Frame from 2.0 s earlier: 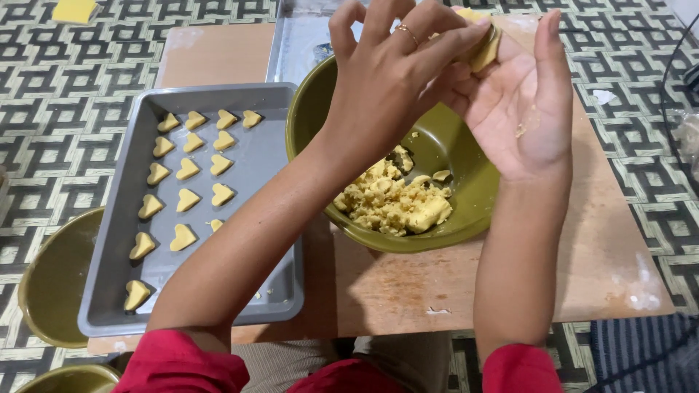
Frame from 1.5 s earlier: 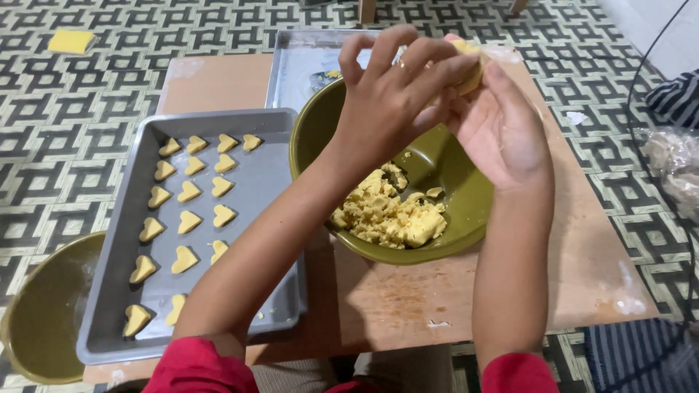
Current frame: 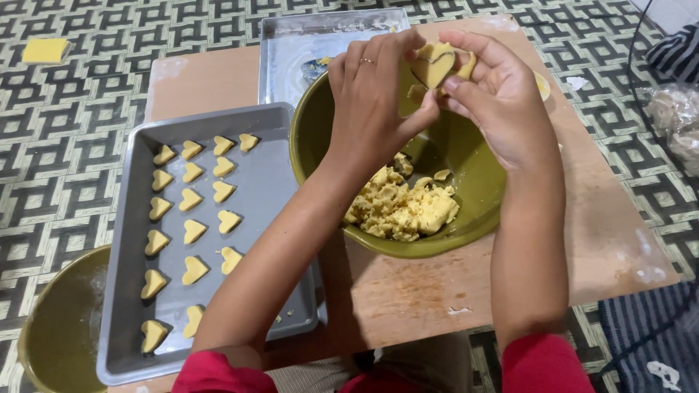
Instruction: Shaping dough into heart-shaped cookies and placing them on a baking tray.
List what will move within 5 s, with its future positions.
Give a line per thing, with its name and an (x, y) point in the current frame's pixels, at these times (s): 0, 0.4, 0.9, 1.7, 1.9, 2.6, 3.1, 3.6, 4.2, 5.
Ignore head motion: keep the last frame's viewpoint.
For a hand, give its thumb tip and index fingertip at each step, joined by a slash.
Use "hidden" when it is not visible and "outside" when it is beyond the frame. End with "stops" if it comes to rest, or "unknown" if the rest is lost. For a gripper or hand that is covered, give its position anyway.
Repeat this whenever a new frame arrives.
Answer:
heart-shaped metal cookie cutter: (434, 67) (437, 74) (441, 74) (448, 75) (450, 77) (445, 81) (448, 85) (448, 88) (456, 87) outside
heart-shaped dough cookie: (436, 66) (437, 71) (447, 77) (448, 73) (450, 75) (445, 79) (455, 80) (456, 83) (477, 72) (512, 55)
left hand: (428, 93)/(417, 48) (425, 97)/(419, 55) (421, 99)/(438, 67) (430, 91)/(434, 47) (428, 92)/(436, 55) (438, 91)/(430, 60) (439, 85)/(430, 67) (431, 91)/(432, 71) (439, 88)/(440, 69) outside/(508, 377)
right hand: (443, 84)/(442, 37) (471, 49)/(447, 40) (464, 60)/(457, 44) (437, 79)/(439, 53) (431, 84)/(441, 59) (439, 76)/(434, 64) (435, 86)/(433, 66) (433, 87)/(430, 69) (440, 89)/(429, 67) (557, 49)/(511, 20)

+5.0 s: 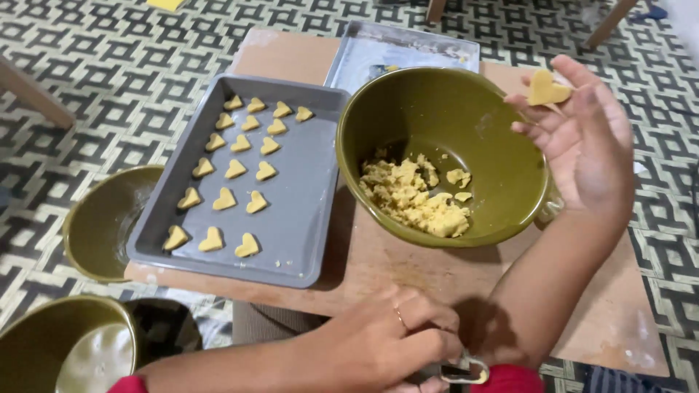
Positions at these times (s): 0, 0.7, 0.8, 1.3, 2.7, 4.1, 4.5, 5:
heart-shaped metal cookie cutter: (463, 370) (426, 280) (426, 281) (425, 281) (428, 282) hidden hidden hidden
heart-shaped dough cookie: (546, 90) (533, 105) (522, 110) (497, 124) (432, 150) (294, 147) (292, 139) (293, 138)
left hand: (446, 365)/(453, 341) (416, 297)/(412, 277) (414, 296)/(412, 277) (407, 289)/(410, 277) (407, 299)/(409, 279) (383, 288)/(375, 285) (384, 284)/(378, 276) (390, 287)/(384, 272)
right hand: (580, 88)/(557, 64) (531, 107)/(535, 93) (521, 109)/(524, 93) (495, 124)/(499, 95) (425, 156)/(416, 118) (301, 155)/(291, 136) (294, 146)/(293, 134) (277, 149)/(275, 121)

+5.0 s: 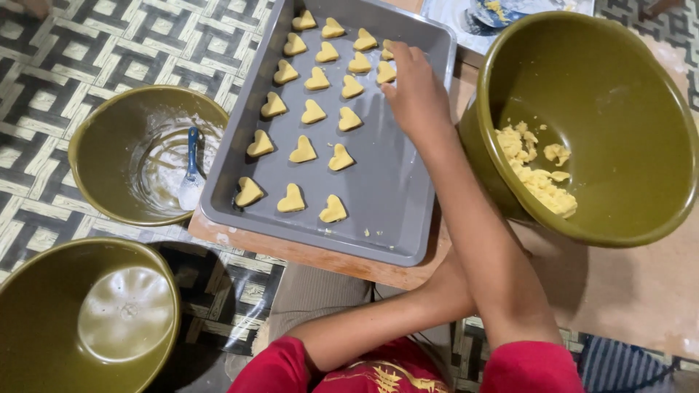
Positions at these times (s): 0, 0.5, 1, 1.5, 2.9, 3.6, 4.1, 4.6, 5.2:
small lump of yellow dough: (556, 154) (556, 154) (556, 154) hidden outside outside outside outside outside
left hand: (505, 265)/(498, 248) (523, 280)/(524, 255) (533, 290)/(531, 249) (532, 294)/(534, 245) (540, 293)/(546, 259) (540, 294)/(548, 257) (542, 296)/(548, 260) stops
right hand: (386, 87)/(389, 49) (581, 180)/(583, 126) (604, 158)/(586, 139) (557, 149)/(560, 153) outside/(690, 80) outside outside outside outside

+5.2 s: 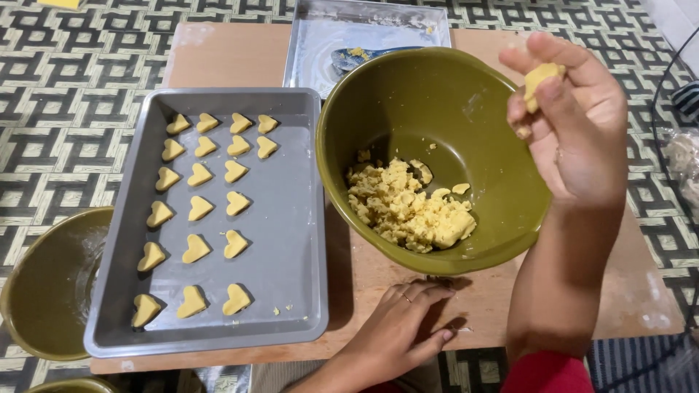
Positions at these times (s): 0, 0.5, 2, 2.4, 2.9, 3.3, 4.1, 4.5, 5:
small lump of yellow dough: (542, 83) hidden (569, 97) (565, 100) (560, 104) (536, 93) hidden hidden (585, 108)
right hand: (551, 81)/(536, 47) (635, 53)/(592, 89) (608, 68)/(548, 89) (603, 62)/(565, 119) (590, 66)/(546, 95) (586, 66)/(530, 85) (627, 61)/(578, 109) (635, 60)/(589, 111) (621, 65)/(568, 111)

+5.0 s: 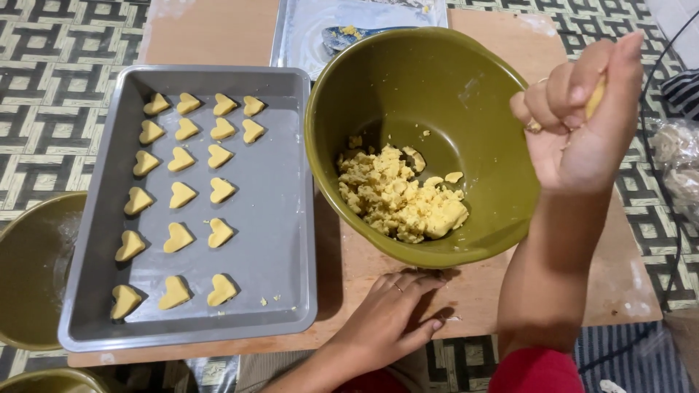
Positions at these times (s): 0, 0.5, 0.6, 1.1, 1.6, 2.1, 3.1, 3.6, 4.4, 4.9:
small lump of yellow dough: (595, 97) (594, 80) (573, 82) (525, 77) (531, 90) (490, 103) (482, 87) (484, 80) (506, 71) (516, 66)
right hand: (637, 51)/(576, 100) (645, 44)/(576, 79) (632, 47)/(572, 69) (534, 69)/(509, 32) (550, 73)/(508, 89) (498, 81)/(458, 93) (482, 82)/(471, 64) (489, 76)/(478, 53) (483, 83)/(501, 41) (505, 65)/(510, 39)

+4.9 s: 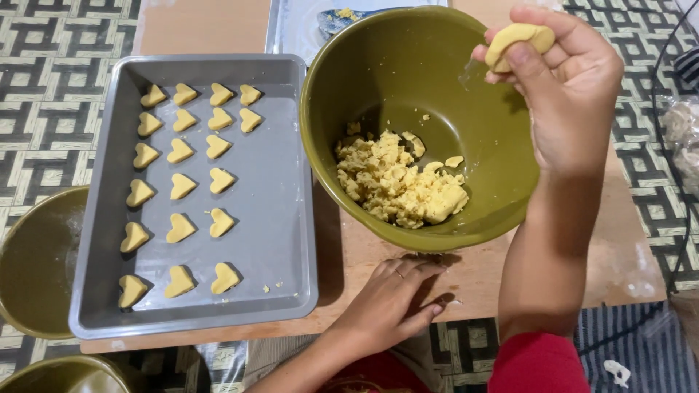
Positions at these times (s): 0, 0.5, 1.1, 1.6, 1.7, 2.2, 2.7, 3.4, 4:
small lump of yellow dough: (518, 45) (516, 40) (518, 43) (517, 42) (526, 48) (530, 56) (534, 48) (542, 27) (547, 15)
right hand: (507, 44)/(512, 16) (530, 27)/(514, 12) (516, 35)/(513, 11) (504, 42)/(511, 18) (495, 50)/(516, 29) (516, 33)/(522, 35) (522, 28)/(526, 20) (515, 37)/outside (534, 31)/outside

